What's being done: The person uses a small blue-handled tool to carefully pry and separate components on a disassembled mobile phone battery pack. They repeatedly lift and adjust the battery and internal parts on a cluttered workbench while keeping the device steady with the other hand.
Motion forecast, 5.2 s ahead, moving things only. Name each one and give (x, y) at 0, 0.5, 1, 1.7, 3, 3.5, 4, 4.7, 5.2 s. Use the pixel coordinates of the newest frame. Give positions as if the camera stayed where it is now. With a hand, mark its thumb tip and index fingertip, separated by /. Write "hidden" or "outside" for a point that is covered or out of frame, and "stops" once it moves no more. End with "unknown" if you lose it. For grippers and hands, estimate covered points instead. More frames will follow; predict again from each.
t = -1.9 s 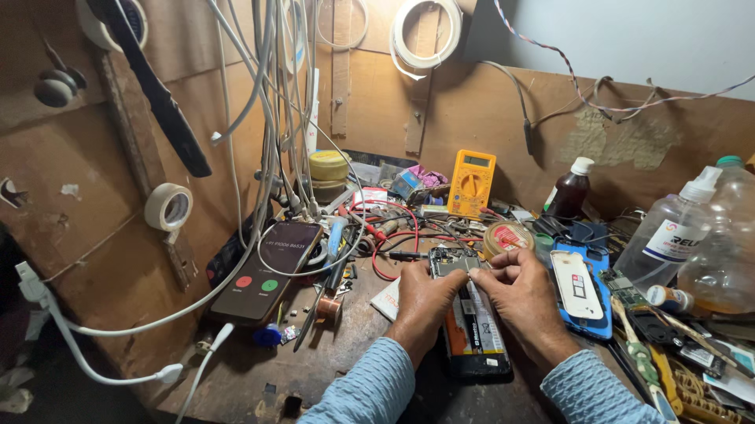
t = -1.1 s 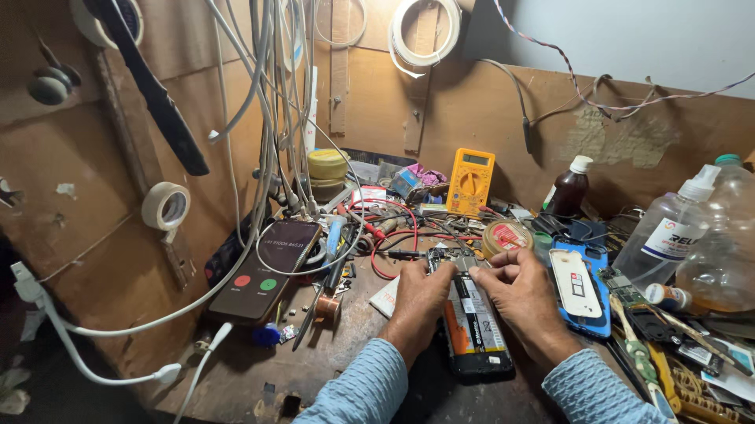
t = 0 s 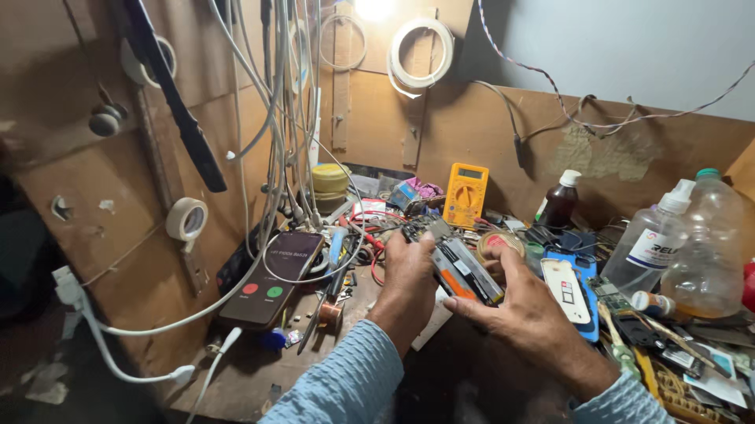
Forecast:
opened phone with exposed orange and grey battery: (459, 269) (450, 292) (424, 296) (426, 300) (431, 302) (431, 302) (430, 301) (433, 304) (426, 299)
small dark blue screwdriver: hidden hidden (502, 295) (502, 295) (507, 298) (585, 239) (542, 310) (556, 303) (507, 258)
left hand: (430, 236)/(428, 228) (440, 271)/(414, 196) (426, 330)/(407, 253) (442, 327)/(412, 275) (443, 328)/(415, 267) (440, 328)/(414, 267) (446, 324)/(415, 268) (448, 328)/(417, 271) (441, 325)/(411, 265)
right hand: (447, 302)/(475, 255) (465, 334)/(472, 255) (475, 305)/(504, 232) (526, 313)/(540, 314) (527, 324)/(542, 322) (603, 229)/(605, 227) (514, 312)/(537, 313) (533, 311)/(550, 308) (508, 255)/(512, 252)

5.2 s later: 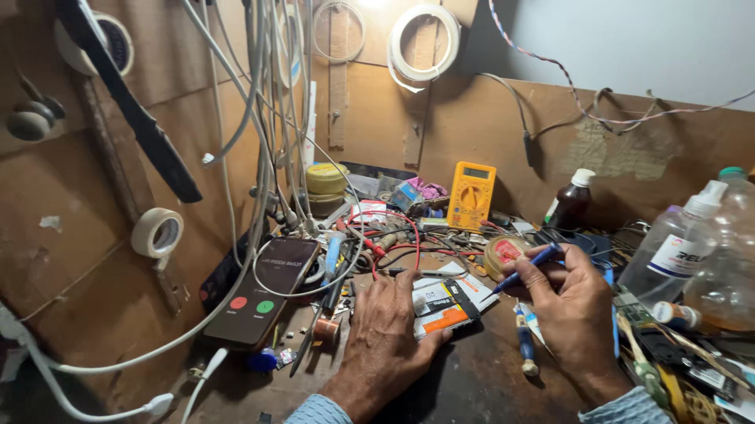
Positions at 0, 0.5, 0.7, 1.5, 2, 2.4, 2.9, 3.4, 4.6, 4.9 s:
small dark blue screwdriver: (521, 271) (491, 266) (489, 269) (481, 264) (479, 264) (479, 266) (484, 263) (481, 262) (505, 263) (506, 264)
right hand: (518, 262)/(522, 258) (483, 265)/(500, 236) (482, 266)/(498, 235) (469, 275)/(481, 228) (467, 263)/(477, 224) (472, 256)/(480, 225) (482, 258)/(488, 220) (476, 253)/(484, 218) (498, 267)/(520, 223) (497, 271)/(521, 223)

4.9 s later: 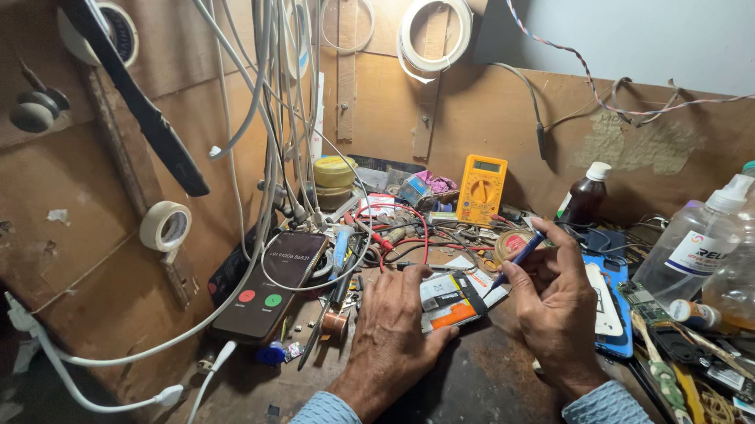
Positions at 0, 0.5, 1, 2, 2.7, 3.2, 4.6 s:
small dark blue screwdriver: (517, 259) (508, 267) (504, 272) (501, 269) (502, 272) (510, 278) (504, 270)
right hand: (507, 266)/(532, 218) (497, 279)/(516, 232) (486, 282)/(512, 234) (483, 287)/(505, 235) (484, 286)/(509, 238) (491, 295)/(502, 249) (482, 285)/(511, 232)

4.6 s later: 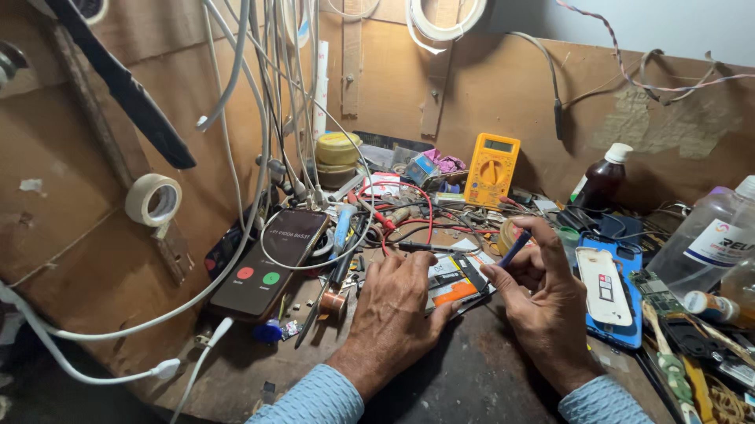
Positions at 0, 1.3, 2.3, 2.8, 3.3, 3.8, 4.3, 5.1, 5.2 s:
small dark blue screwdriver: (510, 254) (510, 255) (506, 249) (506, 249) (504, 246) (522, 251) (526, 250) (511, 251) (512, 249)
right hand: (486, 269)/(519, 216) (497, 258)/(511, 218) (505, 248)/(510, 207) (505, 249)/(511, 207) (493, 256)/(508, 207) (511, 259)/(542, 206) (513, 262)/(544, 212) (492, 262)/(518, 213) (493, 264)/(520, 210)

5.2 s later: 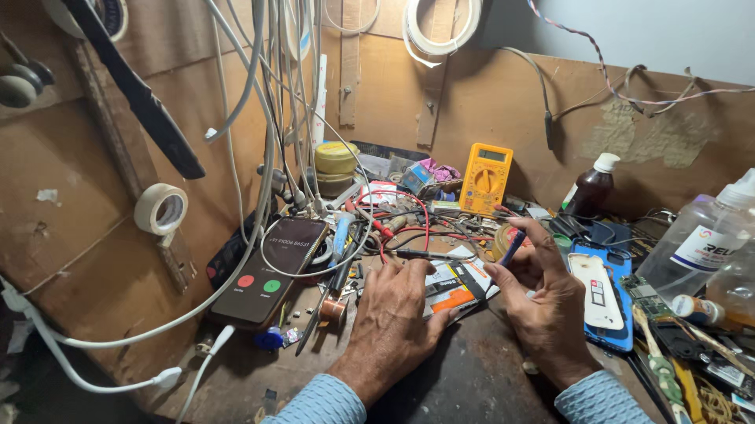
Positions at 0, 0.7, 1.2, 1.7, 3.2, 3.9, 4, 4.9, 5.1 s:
right hand: (489, 270)/(514, 217) (489, 271)/(515, 218) (490, 276)/(518, 220) (492, 279)/(520, 228) (505, 269)/(521, 217) (508, 252)/(513, 216) (507, 256)/(514, 216) (504, 253)/(512, 215) (499, 255)/(510, 218)

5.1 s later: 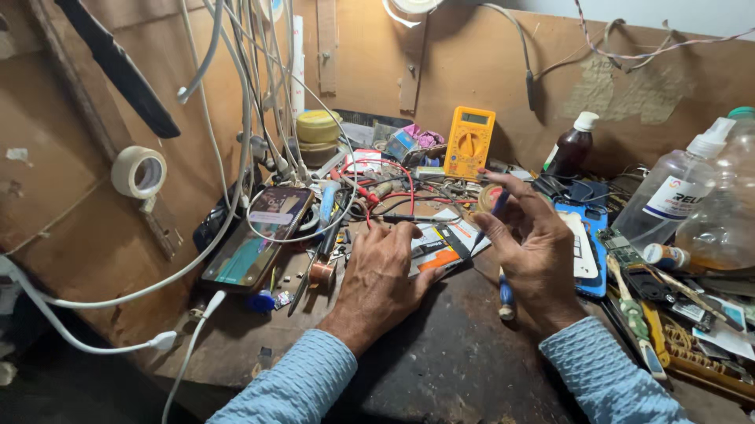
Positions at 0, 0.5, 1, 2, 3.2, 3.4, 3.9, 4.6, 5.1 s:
small dark blue screwdriver: (493, 214) (493, 220) (492, 214) (484, 199) (466, 195) stops
right hand: (483, 216)/(493, 179) (492, 211)/(498, 175) (479, 226)/(498, 173) (475, 205)/(497, 161) (452, 201)/(472, 157) (454, 203)/(474, 158) (445, 208)/(466, 158) (445, 211)/(466, 159) (445, 214)/(465, 164)

